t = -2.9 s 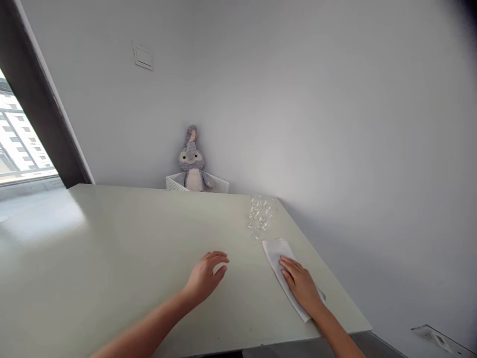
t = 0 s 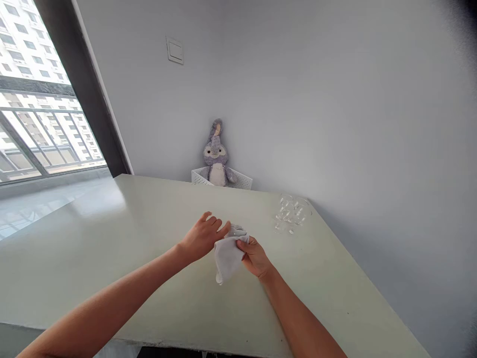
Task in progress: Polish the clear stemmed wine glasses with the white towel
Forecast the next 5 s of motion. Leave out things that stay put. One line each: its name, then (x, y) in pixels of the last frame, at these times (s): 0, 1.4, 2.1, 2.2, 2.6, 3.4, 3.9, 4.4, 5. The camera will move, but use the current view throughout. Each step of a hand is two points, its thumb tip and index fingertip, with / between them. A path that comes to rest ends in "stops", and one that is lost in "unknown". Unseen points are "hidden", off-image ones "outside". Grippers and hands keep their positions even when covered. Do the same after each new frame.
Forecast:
white towel: (229, 254) (221, 261) (243, 232) (229, 237) (241, 252) (236, 253) (228, 245) (227, 244) (230, 260)
clear stemmed wine glass: (234, 235) (228, 243) (209, 216) (212, 229) (235, 244) (240, 224) (223, 229) (218, 225) (206, 220)
left hand: (219, 235)/(229, 227) (216, 242)/(222, 233) (203, 225)/(200, 223) (209, 232)/(204, 231) (225, 261)/(231, 249) (234, 234)/(237, 222) (229, 234)/(226, 225) (217, 224)/(222, 227) (208, 217)/(197, 206)
right hand: (236, 242)/(230, 242) (231, 246)/(229, 250) (240, 247)/(234, 233) (228, 260)/(223, 248) (242, 234)/(235, 247) (238, 236)/(231, 239) (226, 247)/(227, 248) (225, 255)/(215, 247) (235, 237)/(233, 248)

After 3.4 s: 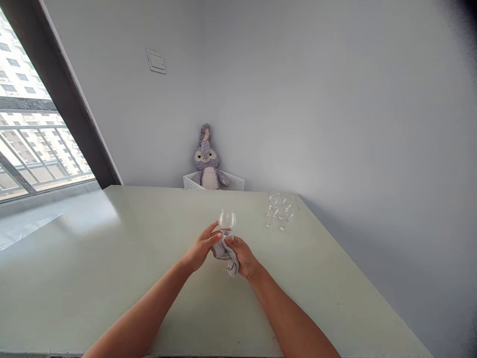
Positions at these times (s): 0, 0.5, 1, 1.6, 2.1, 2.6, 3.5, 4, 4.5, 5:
white towel: (226, 255) (219, 245) (217, 242) (214, 260) (222, 246) (227, 232) (171, 268) stops
clear stemmed wine glass: (227, 225) (212, 232) (207, 228) (194, 224) (143, 211) (138, 208) stops
clear stemmed wine glass: hidden hidden hidden hidden hidden (268, 214) (271, 214) (211, 218) (193, 222) (183, 219)
clear stemmed wine glass: hidden hidden hidden hidden hidden hidden hidden (271, 207) (270, 208) (235, 208)
left hand: (222, 236)/(226, 224) (217, 236)/(216, 227) (206, 227)/(212, 230) (196, 221)/(185, 211) (152, 207)/(136, 199) (148, 219)/(136, 216) (191, 232)/(187, 225) (203, 232)/(198, 221) (198, 230)/(199, 225) (188, 227)/(190, 225)
right hand: (226, 237)/(220, 241) (217, 250)/(218, 250) (215, 258)/(205, 250) (224, 239)/(223, 250) (234, 231)/(233, 241) (248, 228)/(236, 220) (262, 221)/(263, 218) (216, 226)/(216, 220) (263, 210)/(270, 205) (231, 213)/(232, 214)

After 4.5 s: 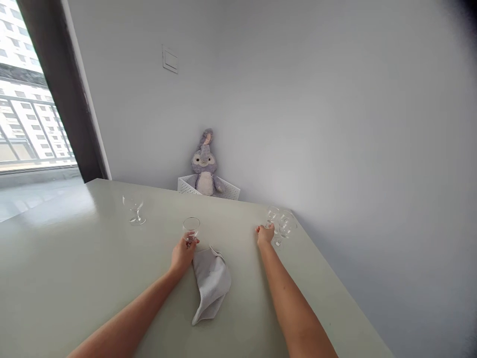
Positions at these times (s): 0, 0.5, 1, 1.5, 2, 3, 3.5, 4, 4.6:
clear stemmed wine glass: (192, 231) (182, 226) (129, 222) (116, 220) stops
clear stemmed wine glass: (268, 223) (236, 220) (213, 227) (211, 227) (195, 229) (163, 221) (147, 216) stops
clear stemmed wine glass: hidden (279, 236) (279, 236) (279, 236) (279, 236) (279, 236) (283, 246) (239, 226) (185, 226)
left hand: (195, 239)/(195, 234) (185, 236)/(187, 233) (140, 229)/(136, 224) (122, 228)/(107, 223) (189, 242)/(192, 233) unknown
right hand: (261, 223)/(267, 218) (229, 224)/(230, 224) (209, 230)/(210, 228) (208, 232)/(207, 230) (198, 244)/(192, 237) (202, 243)/(198, 241) (277, 252)/(281, 250) (230, 235)/(229, 231) (218, 242)/(215, 239)

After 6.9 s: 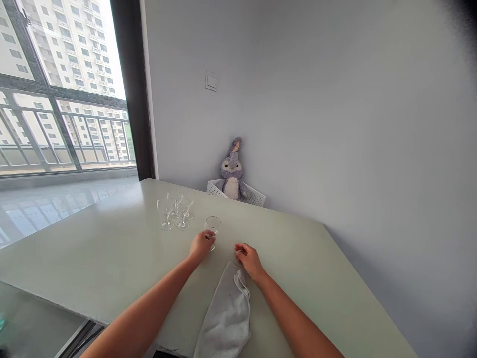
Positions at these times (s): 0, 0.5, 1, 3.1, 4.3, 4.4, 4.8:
white towel: (227, 312) (222, 318) (224, 318) (277, 222) (229, 303) (223, 283) (276, 244)
clear stemmed wine glass: (212, 231) (173, 225) stops
left hand: (213, 238)/(214, 235) (178, 232)/(177, 227) (176, 234)/(175, 229) (174, 233)/(164, 226) unknown
right hand: (237, 251)/(234, 245) (223, 317)/(219, 302) (232, 309)/(225, 315) (276, 223)/(276, 219) (231, 317)/(226, 290) (224, 293)/(220, 272) (277, 248)/(275, 239)

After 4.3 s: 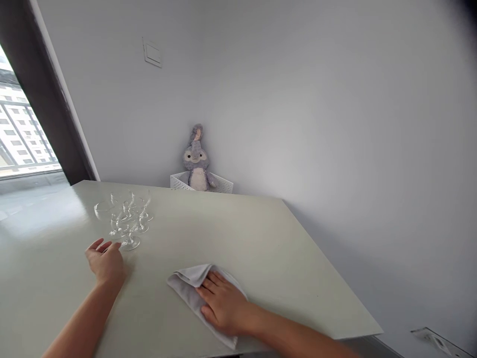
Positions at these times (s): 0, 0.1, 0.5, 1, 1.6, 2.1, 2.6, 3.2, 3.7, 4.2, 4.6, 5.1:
white towel: (201, 296) (194, 279) (244, 227) (290, 233) (170, 258) (196, 256) (232, 244) (193, 267) (202, 259) (198, 254) (197, 262) (203, 262)
clear stemmed wine glass: (124, 232) (124, 232) (124, 232) (124, 232) (124, 232) (127, 234) (190, 223) (194, 240) (195, 239) (195, 239) (196, 241) (195, 244)
right hand: (202, 311)/(195, 286) (194, 290)/(188, 270) (244, 230)/(243, 222) (285, 234)/(287, 230) (163, 267)/(162, 253) (204, 243)/(201, 249) (239, 225)/(229, 227) (197, 250)/(193, 242) (214, 240)/(207, 237) (207, 247)/(206, 231) (201, 253)/(197, 243) (209, 245)/(204, 245)

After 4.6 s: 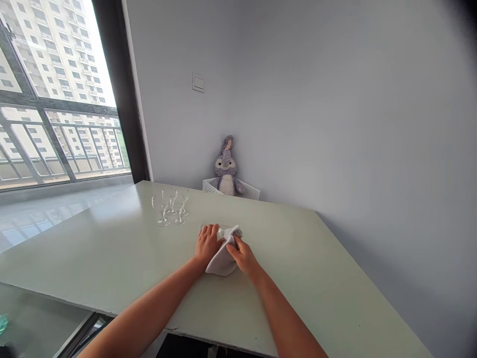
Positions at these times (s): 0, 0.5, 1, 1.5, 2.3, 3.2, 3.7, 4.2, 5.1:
white towel: (224, 253) (229, 254) (235, 252) (242, 248) (234, 256) (222, 247) (240, 244) (224, 246) (233, 247)
clear stemmed wine glass: (224, 236) (223, 238) (229, 239) (233, 237) (228, 244) (220, 237) (238, 241) (238, 230) (215, 225)
left hand: (221, 238)/(220, 228) (222, 242)/(229, 231) (231, 249)/(231, 233) (228, 239)/(230, 235) (229, 251)/(220, 248) (216, 240)/(216, 242) (225, 245)/(236, 234) unknown
right hand: (229, 245)/(225, 236) (236, 240)/(231, 240) (233, 252)/(232, 245) (244, 236)/(239, 237) (234, 258)/(230, 247) (223, 251)/(222, 232) (248, 229)/(246, 241) (230, 237)/(225, 235) (240, 237)/(236, 241)

